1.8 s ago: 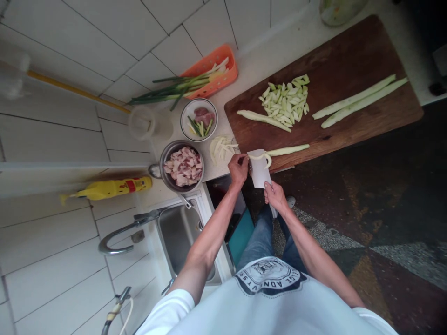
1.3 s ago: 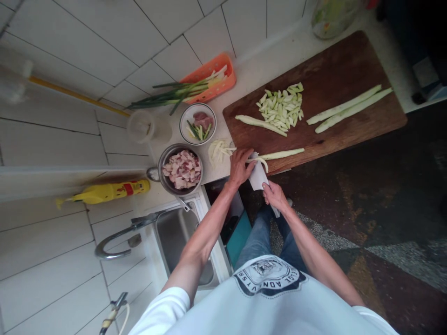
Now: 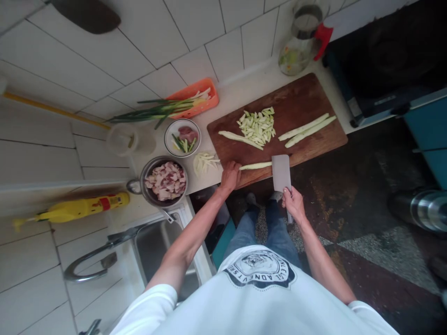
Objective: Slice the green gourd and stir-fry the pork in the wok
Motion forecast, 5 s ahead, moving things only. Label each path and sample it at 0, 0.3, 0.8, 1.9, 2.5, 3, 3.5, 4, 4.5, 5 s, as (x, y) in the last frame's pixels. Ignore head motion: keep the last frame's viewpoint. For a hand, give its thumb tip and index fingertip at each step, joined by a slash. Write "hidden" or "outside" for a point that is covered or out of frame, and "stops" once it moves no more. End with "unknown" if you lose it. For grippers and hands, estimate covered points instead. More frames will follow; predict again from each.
steel cleaver: (281, 173) (295, 175) (327, 163) (331, 146) (296, 169) (284, 169) (284, 166) (282, 168) (276, 172) (274, 175)
long pale green gourd strip: (260, 166) (271, 163) (295, 154) (312, 136) stops
tapered pale green gourd strip: (240, 139) (240, 139) (240, 139) (240, 139) (246, 154) (255, 164) stops
left hand: (240, 172)/(244, 168) (256, 165)/(258, 163) (288, 149)/(286, 149) (278, 145)/(278, 141) (244, 156)/(247, 154) (260, 168)/(263, 165) (264, 166)/(265, 164) (268, 165)/(269, 164) (267, 165)/(268, 165) (265, 165)/(265, 163)
right hand: (284, 188)/(285, 195) (299, 190)/(298, 196) (327, 178)/(323, 183) (341, 162)/(338, 166) (305, 184)/(303, 188) (287, 183)/(287, 188) (284, 179)/(283, 183) (282, 181)/(282, 186) (277, 185)/(276, 191) (276, 188)/(275, 193)

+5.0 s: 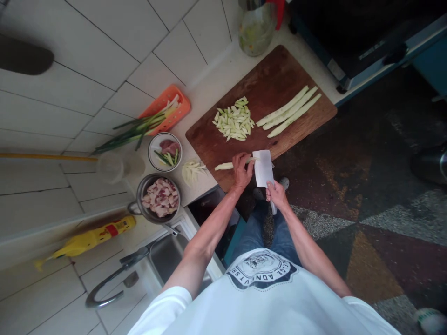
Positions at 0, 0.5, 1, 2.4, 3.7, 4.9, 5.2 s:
steel cleaver: (263, 168) (263, 166) (260, 167) (255, 165) (247, 169) (242, 169) (242, 177)
left hand: (251, 160)/(251, 158) (248, 160)/(249, 159) (247, 160)/(249, 159) (237, 164)/(237, 163) (232, 169)/(232, 166) (229, 170)/(229, 167) (229, 170)/(229, 169)
right hand: (267, 182)/(268, 187) (268, 179)/(269, 184) (264, 181)/(266, 186) (259, 179)/(262, 184) (253, 182)/(255, 187) (248, 182)/(252, 187) (248, 189)/(251, 194)

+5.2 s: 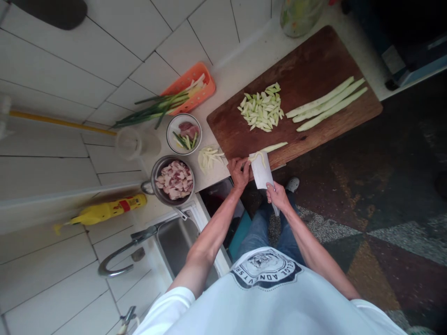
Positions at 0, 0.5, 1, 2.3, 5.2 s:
steel cleaver: (261, 170) (261, 168) (258, 171) (254, 179) (393, 105)
left hand: (249, 161)/(248, 160) (244, 166)/(245, 164) (244, 165)/(245, 164) (238, 170)/(239, 170) (334, 111)/(332, 105)
right hand: (266, 183)/(268, 189) (267, 181)/(269, 187) (264, 185)/(267, 191) (261, 190)/(264, 196) (410, 122)/(399, 134)

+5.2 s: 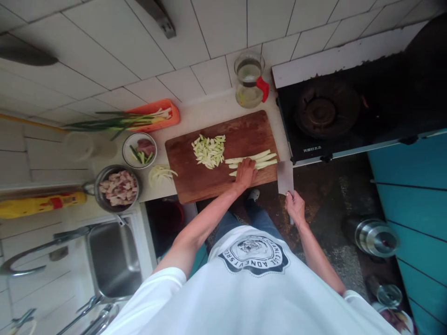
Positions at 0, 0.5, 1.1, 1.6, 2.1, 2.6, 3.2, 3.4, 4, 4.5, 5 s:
steel cleaver: (285, 178) (284, 169) (269, 167) (236, 176) (235, 177) (235, 176) (230, 176) (231, 175) (229, 181) (228, 179) (228, 178)
bunch of long gourd strips: (252, 162) (253, 161) (223, 176) (198, 182) stops
left hand: (255, 170)/(257, 164) (252, 169)/(253, 157) (221, 178)/(225, 171) (194, 190)/(195, 178) (192, 189)/(191, 176) (217, 181)/(215, 169) (217, 181)/(218, 175) (215, 183)/(216, 177) (216, 186)/(217, 179) (215, 178)/(219, 175) (216, 177)/(219, 175)
right hand: (287, 193)/(285, 197) (286, 187)/(283, 183) (269, 186)/(269, 187) (241, 194)/(241, 194) (241, 193)/(242, 192) (245, 191)/(244, 190) (238, 187)/(238, 184) (241, 189)/(242, 188) (237, 191)/(238, 188) (236, 188)/(236, 183) (237, 188)/(240, 187)

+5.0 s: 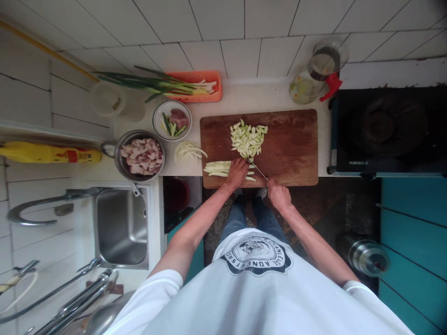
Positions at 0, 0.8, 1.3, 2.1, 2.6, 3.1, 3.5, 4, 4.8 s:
steel cleaver: (260, 171) (255, 171) (254, 172) (256, 162) (259, 163) (261, 164) (256, 167) stops
left hand: (248, 168)/(251, 166) (243, 168)/(246, 165) (240, 169)/(243, 167) (239, 165)/(241, 161) (239, 166)/(240, 165) (244, 168)/(244, 166) (243, 168)/(244, 167) (244, 169)/(246, 168) (227, 165)/(223, 160)
right hand: (269, 184)/(270, 183) (265, 181)/(265, 182) (265, 182)/(264, 182) (268, 173)/(270, 174) (271, 174)/(272, 176) (274, 176)/(274, 178) (269, 179)/(269, 180) stops

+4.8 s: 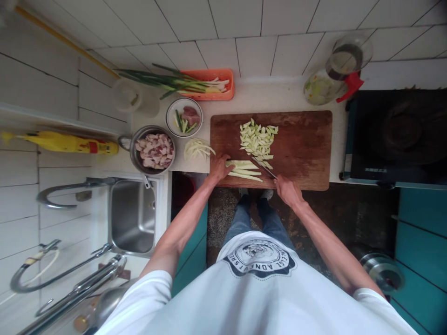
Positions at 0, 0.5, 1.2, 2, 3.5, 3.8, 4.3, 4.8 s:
left hand: (235, 164)/(231, 159) (228, 165)/(227, 160) (235, 165)/(235, 163) (233, 166)/(235, 163) (244, 167)/(245, 161) (256, 167)/(256, 165) (250, 167)/(250, 163) (251, 167)/(250, 163)
right hand: (276, 181)/(277, 182) (269, 180)/(270, 180) (273, 178)/(275, 178) (268, 177)/(271, 178) (269, 177)/(272, 178) (274, 179)/(277, 181) (270, 178)/(272, 179) (267, 175)/(270, 176)

